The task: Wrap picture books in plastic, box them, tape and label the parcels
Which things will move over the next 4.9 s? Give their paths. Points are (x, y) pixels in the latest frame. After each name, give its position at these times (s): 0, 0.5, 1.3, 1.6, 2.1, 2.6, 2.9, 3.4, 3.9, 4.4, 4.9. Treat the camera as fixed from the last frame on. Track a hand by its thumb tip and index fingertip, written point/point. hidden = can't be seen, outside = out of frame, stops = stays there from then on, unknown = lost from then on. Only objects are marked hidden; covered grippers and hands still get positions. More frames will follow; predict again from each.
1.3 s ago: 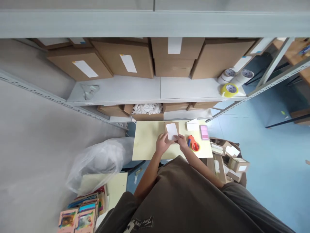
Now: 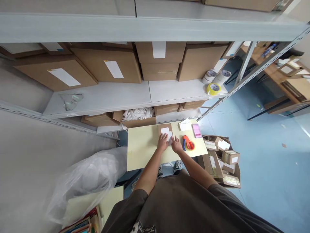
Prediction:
small cardboard parcel: (165, 133) (160, 135) (176, 128) (208, 141) (236, 162) (231, 157) stops
white shipping label: (168, 136) (154, 134) (181, 131) (227, 145) (274, 176) hidden hidden hidden hidden hidden hidden
left hand: (169, 141)/(169, 135) (156, 139)/(154, 136) (179, 138)/(174, 127) (220, 150)/(218, 140) (267, 170)/(259, 158) (250, 151)/(248, 143) (222, 139)/(219, 132) (164, 140)/(160, 134) (177, 143)/(174, 137) (177, 148)/(176, 143) (181, 140)/(180, 136)
right hand: (172, 144)/(171, 137) (163, 143)/(165, 140) (184, 145)/(184, 140) (226, 160)/(225, 157) (270, 188)/(267, 186) (270, 168)/(264, 165) (240, 147)/(237, 143) (192, 139)/(191, 132) (191, 147)/(192, 140) (184, 146)/(186, 144) (190, 146)/(191, 143)

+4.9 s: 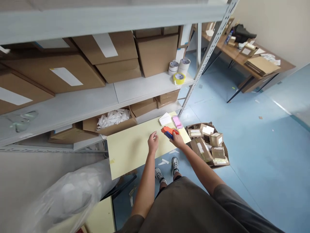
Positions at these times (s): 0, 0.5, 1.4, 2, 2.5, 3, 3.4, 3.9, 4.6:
orange and blue tape dispenser: (170, 133) (160, 134) (157, 93) (154, 85) (157, 86) stops
small pink picture book: hidden hidden hidden hidden outside outside outside outside (88, 199)
left hand: (157, 135)/(157, 131) (150, 130)/(152, 131) (140, 107)/(129, 103) (142, 110)/(137, 107) (132, 135)/(130, 130) (89, 227)/(82, 228) outside unknown
right hand: (169, 138)/(170, 135) (161, 141)/(165, 137) (161, 96)/(159, 91) (156, 90)/(153, 84) (147, 126)/(143, 125) (101, 192)/(91, 191) outside outside (94, 191)/(93, 185)

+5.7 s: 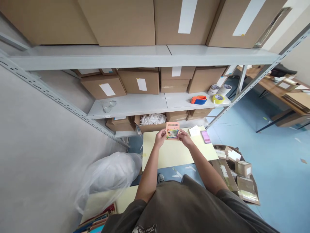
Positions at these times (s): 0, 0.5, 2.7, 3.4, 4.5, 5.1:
orange and blue tape dispenser: (199, 100) (199, 100) (199, 100) (199, 100) (196, 98) (198, 110)
small pink picture book: (172, 131) (175, 127) (162, 143) (147, 137) stops
left hand: (168, 133)/(166, 129) (176, 132)/(175, 128) (161, 144)/(160, 143) (147, 139)/(147, 137) (187, 116)/(183, 111) (181, 121)/(179, 117)
right hand: (177, 134)/(176, 131) (181, 132)/(179, 126) (164, 143)/(165, 144) (156, 138)/(155, 137) (199, 101)/(197, 97) (199, 114)/(199, 110)

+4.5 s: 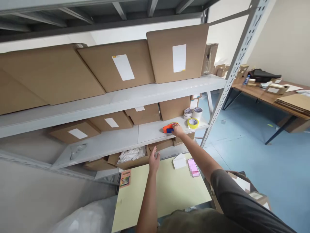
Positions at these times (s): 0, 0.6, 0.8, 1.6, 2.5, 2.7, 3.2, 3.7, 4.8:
orange and blue tape dispenser: (170, 128) (170, 144) (177, 162) (188, 183) stops
translucent plastic wrapping sheet: hidden hidden hidden hidden hidden hidden hidden outside (115, 211)
left hand: (158, 152)/(155, 146) (150, 161)/(150, 155) (150, 169)/(150, 163) (147, 187)/(146, 181) outside outside outside outside unknown
right hand: (173, 131)/(171, 127) (171, 149)/(170, 143) (179, 167)/(179, 162) (172, 174)/(172, 167) outside outside (101, 232)/(102, 221) outside (129, 202)/(138, 197)

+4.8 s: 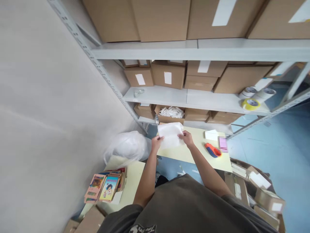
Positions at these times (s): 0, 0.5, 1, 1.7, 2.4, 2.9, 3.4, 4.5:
small pink picture book: (163, 128) (163, 128) (163, 128) (163, 128) (163, 128) (162, 127) (164, 129) (174, 138)
translucent plastic wrapping sheet: (170, 135) (176, 137) (176, 140) (185, 141) (182, 141) (182, 141) (182, 141) (184, 142)
right hand: (177, 135)/(182, 136) (185, 138)/(189, 140) (192, 139)/(194, 140) (193, 155)/(192, 150) (189, 151)/(189, 145) (165, 126)/(164, 127) (166, 129)/(167, 129) unknown

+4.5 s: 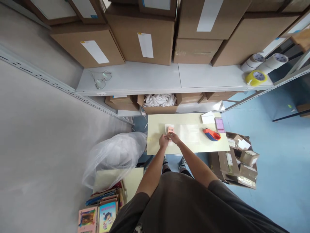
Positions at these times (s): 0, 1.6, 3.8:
small pink picture book: (170, 131) (184, 129) (157, 123)
translucent plastic wrapping sheet: (183, 135) (184, 129) (157, 123)
left hand: (168, 137)/(167, 137) (187, 135)/(185, 132) unknown

